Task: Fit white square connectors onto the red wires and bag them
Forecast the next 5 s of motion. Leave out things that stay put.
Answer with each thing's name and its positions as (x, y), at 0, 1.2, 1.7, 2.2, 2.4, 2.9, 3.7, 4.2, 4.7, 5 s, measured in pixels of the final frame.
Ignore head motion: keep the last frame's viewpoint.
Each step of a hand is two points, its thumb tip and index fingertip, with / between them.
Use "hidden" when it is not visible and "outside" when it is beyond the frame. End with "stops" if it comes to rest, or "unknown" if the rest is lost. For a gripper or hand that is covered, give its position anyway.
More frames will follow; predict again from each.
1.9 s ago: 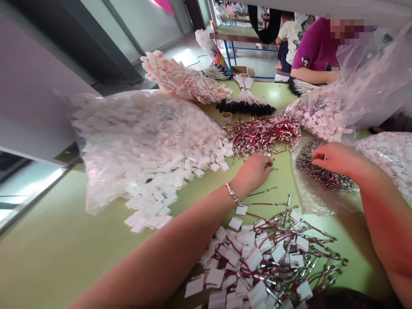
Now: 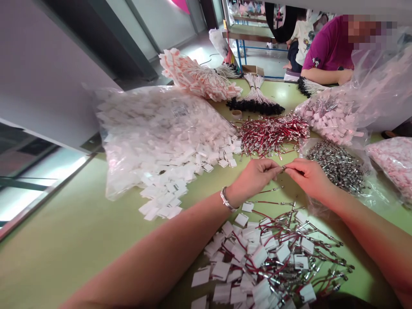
red wire with metal ends: (282, 168) (267, 192) (267, 192) (267, 192) (267, 192) (267, 192) (267, 192) (267, 192) hidden hidden
red wire with metal ends: hidden hidden hidden hidden (267, 155) (281, 161) (282, 172) (271, 185) (259, 187) (278, 168)
small metal terminal: (285, 167) hidden hidden hidden hidden (287, 157) (287, 172) hidden hidden hidden
left hand: (281, 169)/(279, 177) (259, 156)/(261, 160) (262, 161)/(262, 166) (266, 153)/(264, 153) (266, 154)/(264, 157) (281, 162)/(281, 172) (281, 173)/(281, 178) (244, 156)/(243, 164) (223, 160)/(220, 170) (237, 162)/(234, 162)
right hand: (286, 171)/(280, 174) (312, 161)/(312, 164) (309, 158)/(306, 162) (307, 158)/(305, 163) (306, 160)/(303, 164) (290, 162)/(286, 162) (288, 175)/(287, 179) (281, 187)/(281, 186) (267, 186)/(268, 190) (278, 172)/(280, 177)

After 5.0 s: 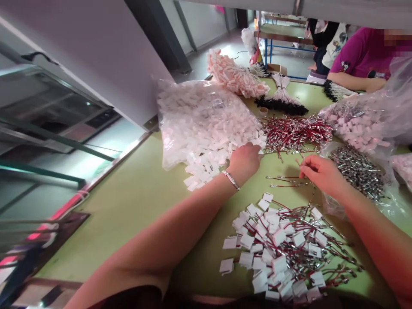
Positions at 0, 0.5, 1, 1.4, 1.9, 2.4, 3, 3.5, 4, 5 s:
red wire with metal ends: (300, 165) (294, 169) (290, 173) (291, 180) (289, 183) hidden hidden hidden hidden hidden
white square connector: (261, 151) (272, 158) (281, 168) (285, 175) (280, 181) (269, 193) stops
white square connector: hidden hidden hidden hidden hidden hidden (262, 153) (279, 167) (285, 174) (287, 178)
left hand: (262, 155)/(258, 155) (273, 160)/(273, 157) (280, 169)/(284, 165) (284, 174)/(288, 174) (277, 174)/(282, 170) (251, 153)/(252, 154) (260, 157)/(264, 150) (280, 170)/(281, 161) (285, 176)/(282, 173) (287, 180)/(281, 181)
right hand: (299, 169)/(301, 173) (299, 172)/(297, 176) (294, 174)/(291, 178) (291, 182)/(292, 190) (285, 189)/(294, 199) (280, 186)/(280, 188) (294, 176)/(293, 179) (294, 171)/(289, 173) (293, 174)/(290, 179) (291, 181)/(295, 191)

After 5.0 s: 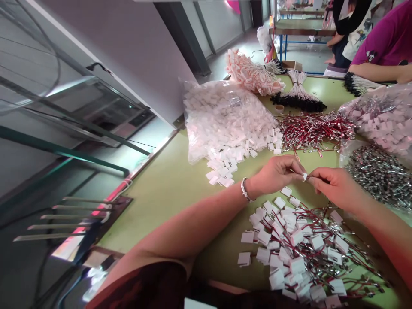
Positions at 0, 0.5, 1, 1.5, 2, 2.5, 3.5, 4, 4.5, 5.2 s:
white square connector: (305, 177) (295, 204) (292, 201) (292, 201) (292, 201) (292, 201) (292, 201) hidden hidden hidden
red wire with metal ends: (310, 176) (304, 208) hidden hidden hidden hidden hidden hidden hidden hidden
white square connector: hidden hidden (286, 151) (299, 164) (298, 164) (301, 170) (292, 191) (286, 188) stops
red wire with metal ends: hidden (314, 177) (307, 167) (311, 165) (308, 166) (307, 170) (302, 193) hidden hidden hidden
white square connector: hidden hidden hidden hidden hidden hidden hidden hidden (292, 161) (299, 171)
red wire with metal ends: hidden (297, 178) (297, 178) (297, 178) (297, 178) (297, 178) (297, 178) (296, 174) (304, 164) (306, 176)
left hand: (305, 179)/(299, 180) (281, 148)/(280, 140) (288, 151)/(289, 149) (300, 167)/(299, 164) (297, 165)/(301, 164) (302, 170)/(303, 171) (274, 152)/(269, 149) (265, 144)/(268, 146) (295, 167)/(298, 157) (298, 170)/(303, 172)
right hand: (310, 180)/(313, 191) (304, 200)/(307, 208) (312, 170)/(311, 171) (316, 166)/(313, 168) (315, 167)/(312, 172) (314, 169)/(312, 176) (302, 192)/(300, 198) (302, 175)/(302, 178) (308, 169)/(308, 175) (306, 180)/(309, 188)

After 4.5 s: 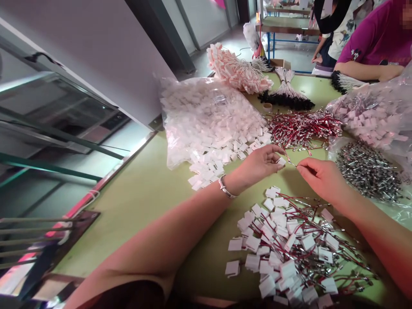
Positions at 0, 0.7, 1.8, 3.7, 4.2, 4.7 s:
white square connector: (281, 161) (288, 171) (291, 178) hidden hidden hidden
red wire with metal ends: (293, 164) (295, 176) (297, 177) hidden hidden hidden
clear plastic bag of wired connectors: (370, 113) (370, 113) (370, 113) (411, 117) (399, 115) (403, 121)
left hand: (284, 167)/(287, 156) (287, 170)/(292, 172) (293, 178)/(293, 177) (399, 109)/outside (334, 121)/(336, 122) (337, 123)/(341, 124)
right hand: (298, 169)/(298, 174) (296, 179)/(299, 187) (298, 178)/(305, 188) (405, 120)/(392, 123) (406, 124)/(406, 115) outside/(267, 233)

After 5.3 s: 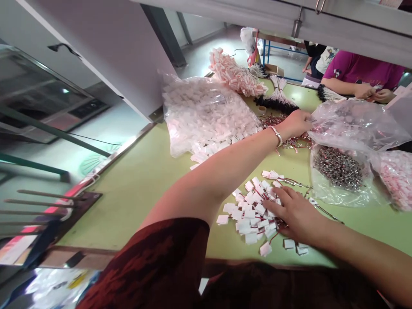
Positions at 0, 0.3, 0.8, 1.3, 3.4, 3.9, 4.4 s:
clear plastic bag of wired connectors: (354, 126) (354, 124) (345, 127) (347, 122) (332, 128) (334, 128) (329, 128)
bunch of red wires with white connectors: (263, 210) (266, 203) (317, 170) (378, 150) hidden (328, 124) (327, 122)
left hand: (319, 127)/(313, 130) (320, 125)/(313, 129) (316, 124)/(311, 126) (323, 108)/(319, 111) (302, 111)/(303, 115) (288, 107)/(291, 112) (287, 107)/(295, 113)
right hand: (281, 225)/(262, 202) (288, 208)/(272, 198) (318, 189)/(319, 173) (384, 162)/(377, 161) unknown

